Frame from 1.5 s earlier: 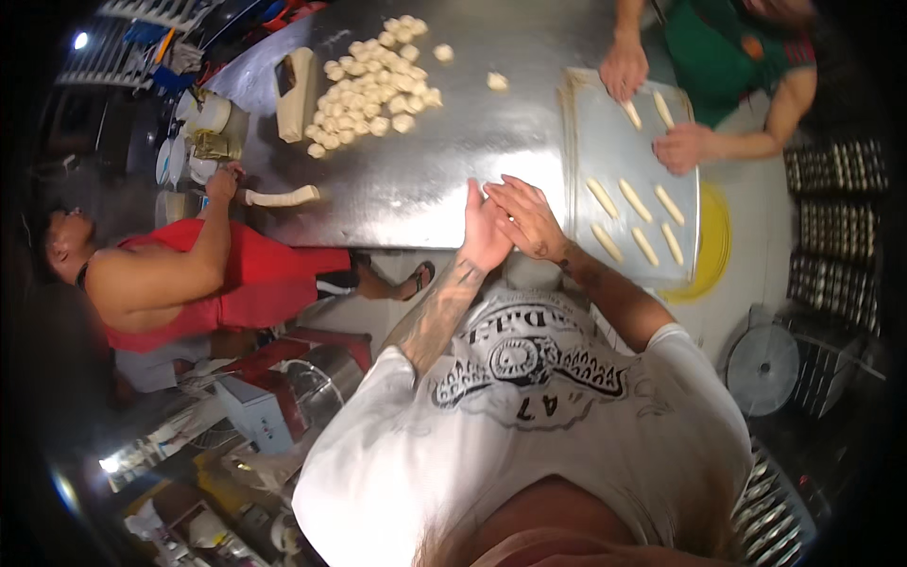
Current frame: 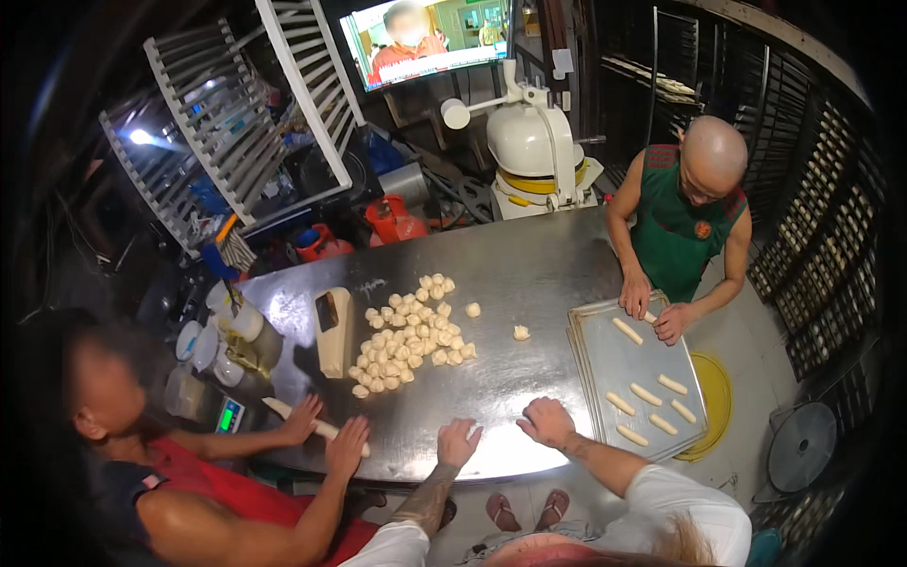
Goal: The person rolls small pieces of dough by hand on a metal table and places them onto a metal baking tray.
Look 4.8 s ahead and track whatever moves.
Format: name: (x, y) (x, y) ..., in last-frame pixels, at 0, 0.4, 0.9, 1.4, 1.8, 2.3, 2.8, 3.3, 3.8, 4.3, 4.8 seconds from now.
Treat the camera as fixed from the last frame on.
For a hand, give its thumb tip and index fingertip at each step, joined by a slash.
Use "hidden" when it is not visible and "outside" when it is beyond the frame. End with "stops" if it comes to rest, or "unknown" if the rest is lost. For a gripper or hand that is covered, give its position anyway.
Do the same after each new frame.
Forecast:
left hand: (482, 433)/(469, 422) (475, 450)/(466, 440) (489, 421)/(477, 421) (478, 431)/(468, 432) (477, 430)/(469, 431) (485, 421)/(473, 421) (479, 416)/(468, 418) (473, 402)/(465, 414) (475, 432)/(460, 423) (471, 426)/(459, 430) (475, 424)/(463, 428)
right hand: (516, 427)/(528, 414) (522, 415)/(533, 416) (524, 419)/(536, 417) (525, 424)/(534, 421) (519, 418)/(531, 415) (520, 413)/(531, 409) (518, 410)/(530, 408) (518, 397)/(529, 397) (526, 420)/(536, 400) (532, 432)/(549, 420) (525, 423)/(540, 409)

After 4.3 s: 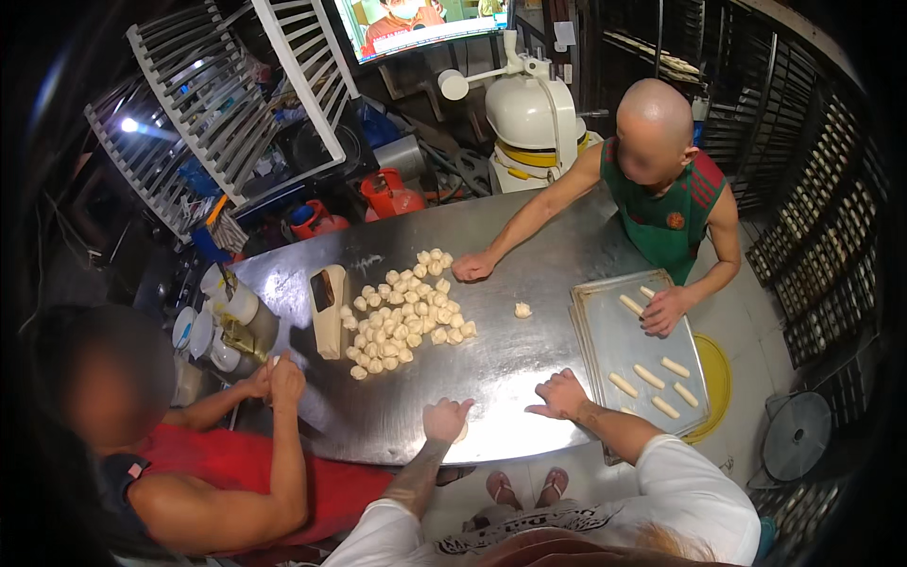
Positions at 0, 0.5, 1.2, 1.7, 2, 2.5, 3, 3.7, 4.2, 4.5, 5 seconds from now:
dough stick: hidden hidden hidden hidden hidden hidden hidden hidden (634, 404) (671, 333) (669, 339)
dough stick: (462, 430) (464, 423) hidden hidden hidden hidden hidden hidden (552, 401) (648, 342) (640, 345)
left hand: (469, 404)/(457, 408) (474, 402)/(461, 406) (471, 416)/(461, 415) (487, 404)/(474, 378) (486, 434)/(474, 409) (485, 413)/(469, 394) (485, 384)/(469, 363) (489, 410)/(479, 387) (534, 405)/(519, 391) (623, 344)/(608, 339) (545, 385)/(573, 386)
right hand: (532, 410)/(549, 397) (525, 400)/(540, 386) (528, 408)/(542, 392) (528, 412)/(537, 375) (530, 449)/(546, 412) (515, 424)/(529, 388) (509, 383)/(522, 354) (517, 417)/(515, 390) (610, 398)/(605, 397) (656, 349)/(657, 333) (566, 412)/(562, 390)

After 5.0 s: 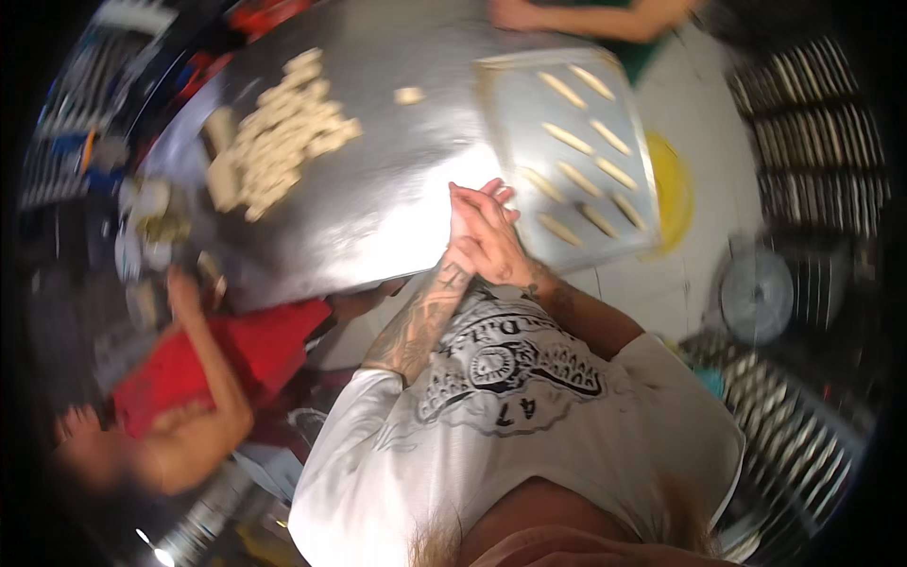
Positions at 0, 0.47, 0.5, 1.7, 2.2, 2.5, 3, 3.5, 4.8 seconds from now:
left hand: (449, 184)/(488, 183) (377, 153)/(364, 137) (372, 150)/(358, 134) (371, 224)/(354, 212) (384, 218)/(371, 223) (378, 196)/(366, 203) (364, 180)/(360, 192) (368, 224)/(353, 213) (371, 221)/(363, 228)
right hand: (466, 226)/(462, 195) (384, 129)/(378, 112) (380, 129)/(376, 114) (454, 211)/(468, 198) (439, 203)/(452, 194) (432, 188)/(446, 183) (430, 168)/(447, 169) (447, 213)/(457, 184) (448, 219)/(467, 199)

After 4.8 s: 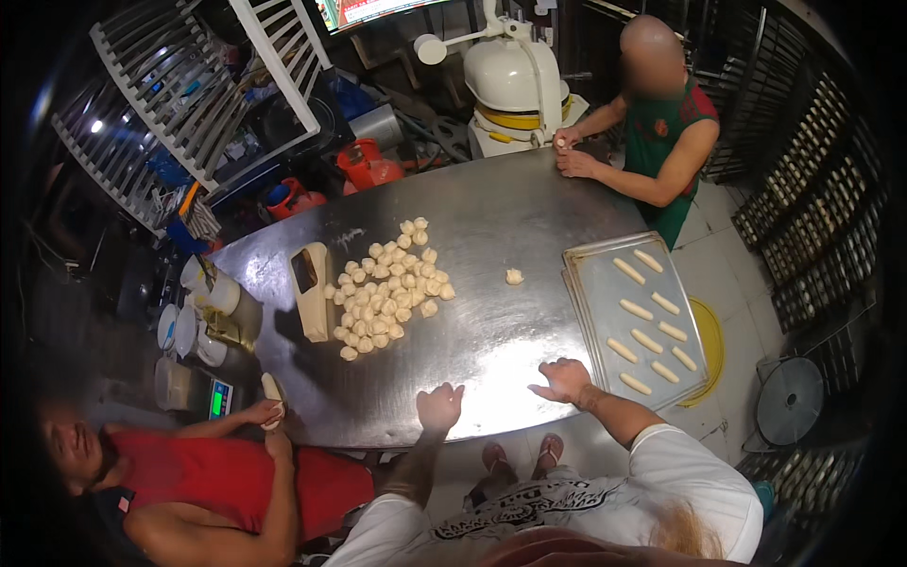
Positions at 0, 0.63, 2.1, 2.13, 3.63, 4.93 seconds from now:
left hand: (460, 386)/(449, 392) (476, 393)/(460, 370) (481, 379)/(464, 359) (476, 364)/(457, 344) (480, 355)/(459, 336) (527, 419)/(507, 404)
right hand: (533, 386)/(546, 369) (530, 403)/(545, 366) (515, 389)/(523, 353) (511, 374)/(519, 340) (504, 363)/(518, 332) (608, 419)/(596, 410)

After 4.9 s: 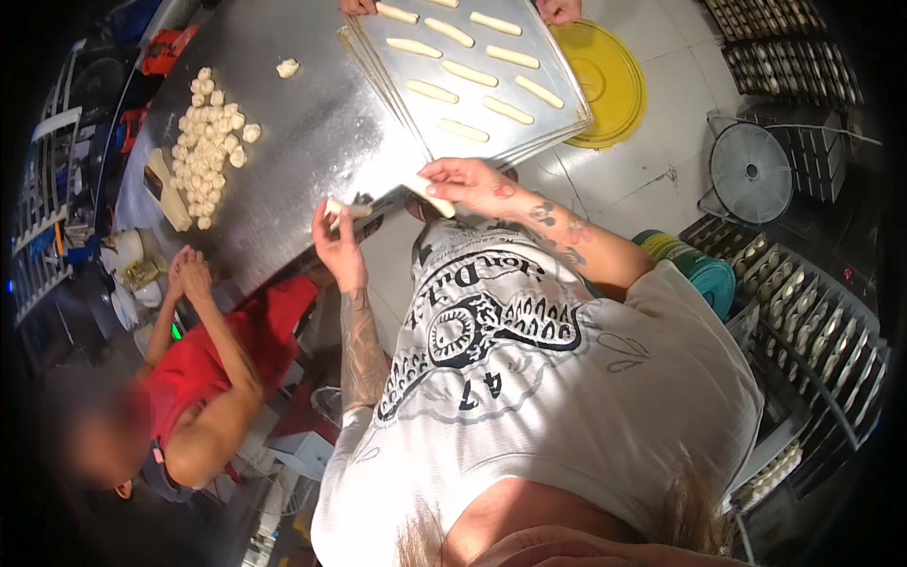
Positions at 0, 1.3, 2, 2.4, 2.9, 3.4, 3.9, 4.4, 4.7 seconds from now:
dough stick: (432, 197) hidden (525, 169) (527, 172) (520, 151) (487, 95) stops
dough stick: (344, 208) (438, 176) (444, 170) (451, 169) (453, 138) (458, 119) stops
left hand: (345, 211)/(323, 201) (438, 181)/(424, 165) (444, 170)/(430, 153) (453, 171)/(441, 155) (455, 141)/(441, 124) (450, 114)/(435, 108) (436, 122)/(442, 108) (434, 120)/(442, 103) (432, 117)/(437, 100)

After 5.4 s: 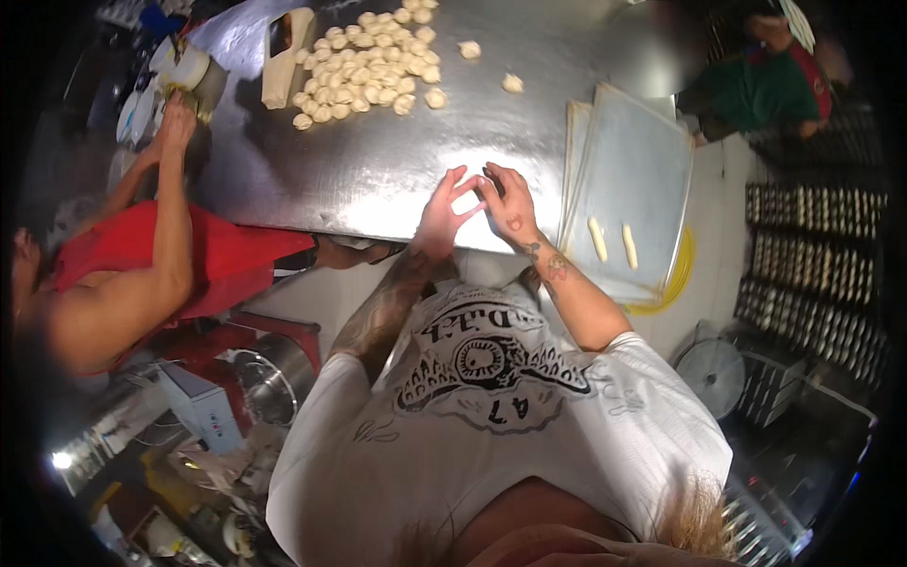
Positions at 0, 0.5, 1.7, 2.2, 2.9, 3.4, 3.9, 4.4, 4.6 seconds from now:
small dough piece: (435, 98) (435, 122) hidden hidden hidden (511, 211) hidden hidden hidden
left hand: (448, 173)/(465, 171) (412, 118)/(408, 108) (430, 184)/(413, 183) (431, 160)/(416, 162) (417, 170)/(406, 165) (405, 197)/(398, 190) (415, 178)/(398, 183) (420, 180)/(404, 185) (421, 187)/(407, 182)
right hand: (477, 186)/(485, 164) (437, 132)/(440, 123) (484, 186)/(497, 187) (488, 167)/(500, 171) (484, 178)/(497, 170) (496, 217)/(513, 195) (481, 192)/(501, 183) (480, 194)/(503, 188) (485, 199)/(506, 183)

